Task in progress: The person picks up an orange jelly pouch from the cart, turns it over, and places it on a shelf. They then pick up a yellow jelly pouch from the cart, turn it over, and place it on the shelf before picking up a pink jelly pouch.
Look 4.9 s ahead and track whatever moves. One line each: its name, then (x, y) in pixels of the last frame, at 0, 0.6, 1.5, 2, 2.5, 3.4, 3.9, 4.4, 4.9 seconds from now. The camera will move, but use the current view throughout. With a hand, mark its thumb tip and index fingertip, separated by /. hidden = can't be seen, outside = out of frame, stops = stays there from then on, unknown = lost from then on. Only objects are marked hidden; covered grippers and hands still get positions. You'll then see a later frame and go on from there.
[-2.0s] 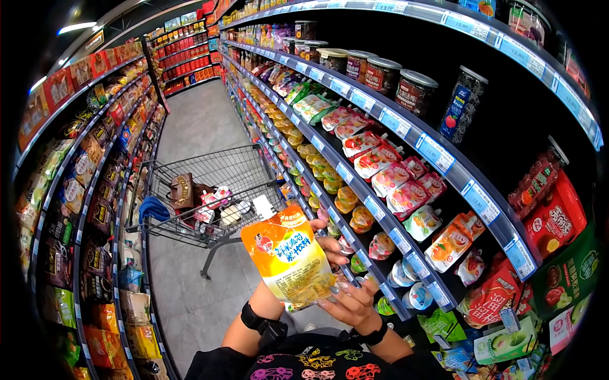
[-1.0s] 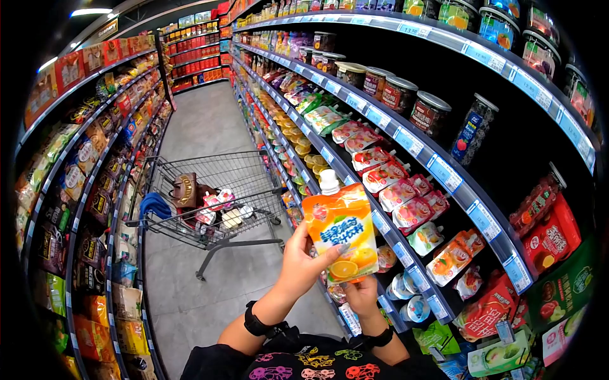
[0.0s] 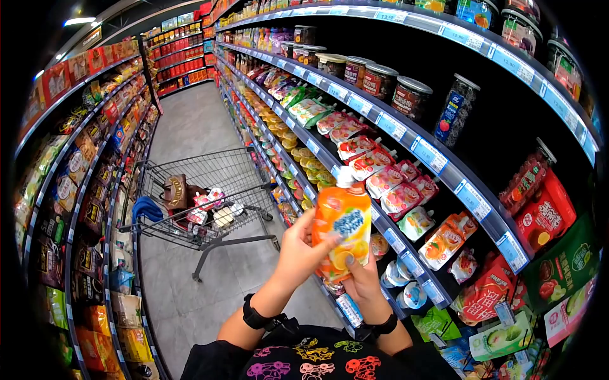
orange and yellow spouted juice pouch: (343, 231) (354, 257) (347, 284) (287, 206) (248, 163) (252, 165) (249, 176) (256, 185) (269, 226)
left hand: (340, 236)/(327, 207) (345, 252)/(341, 213) (345, 283)/(349, 257) (263, 188)/(276, 166) (228, 151)/(236, 137) (235, 147)/(244, 141) (233, 156)/(242, 154) (249, 165)/(257, 159) (266, 208)/(279, 191)
right hand: (349, 256)/(351, 228) (359, 266)/(338, 293) (341, 274)/(331, 262) (308, 215)/(292, 205) (253, 184)/(264, 164) (246, 187)/(256, 166) (244, 197)/(254, 177) (256, 209)/(268, 194) (266, 250)/(283, 234)

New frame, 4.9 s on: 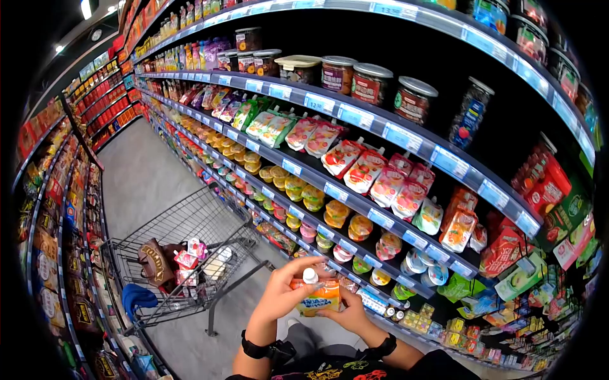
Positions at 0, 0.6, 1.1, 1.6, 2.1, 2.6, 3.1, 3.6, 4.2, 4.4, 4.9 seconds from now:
orange and yellow spouted juice pouch: (318, 295) (313, 245) (318, 193) (327, 177) (330, 168) (338, 164) (332, 172) (335, 173) (261, 194) (230, 209) (185, 205)
left hand: (317, 287)/(321, 260) (306, 225)/(306, 207) (297, 177)/(299, 173) (321, 163)/(317, 155) (323, 156)/(320, 155) (325, 156)/(320, 157) (317, 131)/(321, 128) (332, 160)/(331, 151) (254, 189)/(249, 176) (218, 203)/(214, 192) (176, 208)/(171, 196)
right hand: (318, 314)/(325, 289) (318, 264)/(321, 253) (317, 209)/(323, 204) (331, 190)/(332, 183) (334, 180)/(333, 176) (339, 177)/(342, 169) (336, 178)/(338, 164) (326, 192)/(330, 176) (252, 220)/(250, 197) (224, 237)/(216, 212) (189, 221)/(184, 201)

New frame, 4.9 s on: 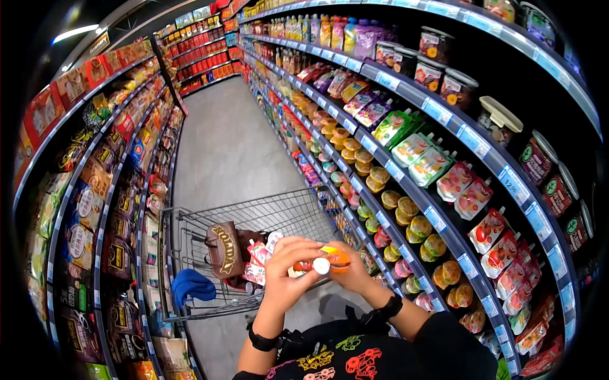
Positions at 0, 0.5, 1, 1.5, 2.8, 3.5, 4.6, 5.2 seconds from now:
orange and yellow spouted juice pouch: (329, 260) (291, 227) (302, 227) (294, 201) (277, 165) (271, 110) (344, 94) (347, 96)
metal shopping cart: (257, 252) (257, 252) (251, 237) (245, 224) (232, 192) (234, 179) (238, 159) (238, 159)
left hand: (321, 270)/(320, 254) (274, 214)/(271, 206) (285, 268)/(282, 271) (280, 243)/(284, 234) (269, 186)/(270, 188) (266, 171)/(261, 173) (326, 101)/(325, 89) (336, 102)/(332, 87)
right hand: (319, 272)/(322, 246) (294, 234)/(290, 226) (302, 228)/(306, 231) (293, 201)/(299, 201) (273, 161)/(280, 161) (275, 107)/(277, 99) (339, 90)/(344, 90) (335, 91)/(345, 92)

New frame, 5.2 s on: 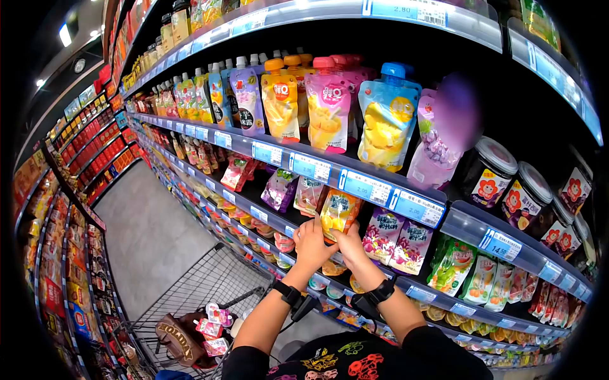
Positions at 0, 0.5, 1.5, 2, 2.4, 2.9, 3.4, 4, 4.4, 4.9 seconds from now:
pink spouted jelly pouch: (221, 316) (221, 316) (221, 316) (221, 316) (221, 316) (221, 316) (219, 315) (204, 319) (217, 314) (234, 313)
left hand: (337, 243)/(317, 215) (337, 242)/(315, 214) (332, 249)/(303, 224) (246, 298)/(237, 290) (223, 340)/(224, 344) (223, 354)/(227, 357) (220, 340)/(218, 341) (208, 320)/(194, 314) (218, 317)/(219, 319) (229, 323)/(222, 316)
right hand: (333, 228)/(343, 217) (336, 228)/(355, 204) (339, 213)/(346, 200) (241, 277)/(235, 271) (221, 311)/(219, 309) (231, 315)/(237, 314) (224, 316)/(226, 316) (200, 317)/(205, 317) (205, 296)/(207, 299) (240, 308)/(237, 301)

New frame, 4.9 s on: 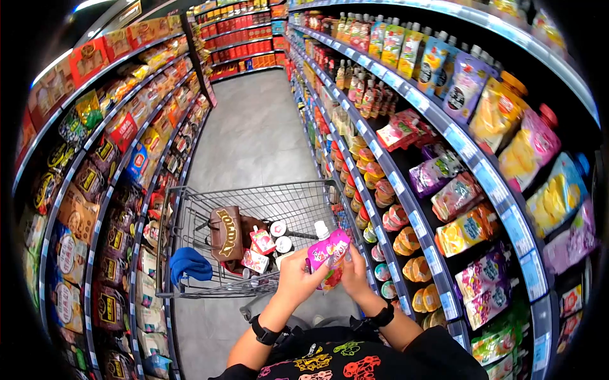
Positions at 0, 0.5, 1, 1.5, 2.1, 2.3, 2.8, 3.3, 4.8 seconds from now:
pink spouted jelly pouch: (329, 256) (301, 321) (301, 372) outside outside outside outside outside outside
left hand: (327, 264)/(324, 252) (285, 343)/(287, 335) outside/(248, 349) outside outside outside outside unknown
right hand: (342, 256)/(340, 246) (303, 337)/(301, 300) (301, 379)/outside outside outside outside outside outside outside

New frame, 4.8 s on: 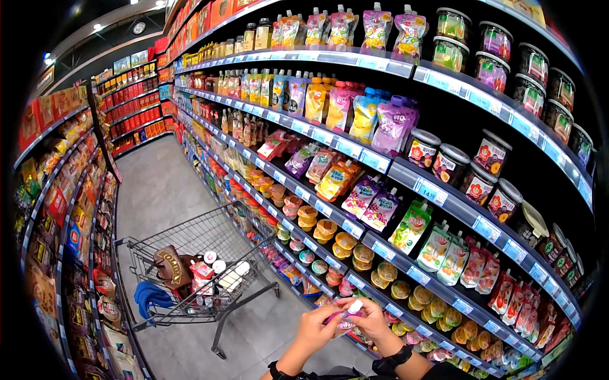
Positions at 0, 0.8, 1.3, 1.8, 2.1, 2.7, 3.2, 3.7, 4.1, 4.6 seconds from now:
pink spouted jelly pouch: (344, 319) (388, 318) (453, 353) (487, 375) outside hidden (526, 379) (543, 360) hidden (550, 339)
left hand: (341, 315)/(341, 311) (395, 331)/(379, 304) (455, 359)/(448, 349) (484, 379)/(483, 370) outside unknown
right hand: (348, 319)/(344, 300) (396, 313)/(396, 304) (461, 345)/(464, 339) (499, 365)/(502, 360) outside unknown

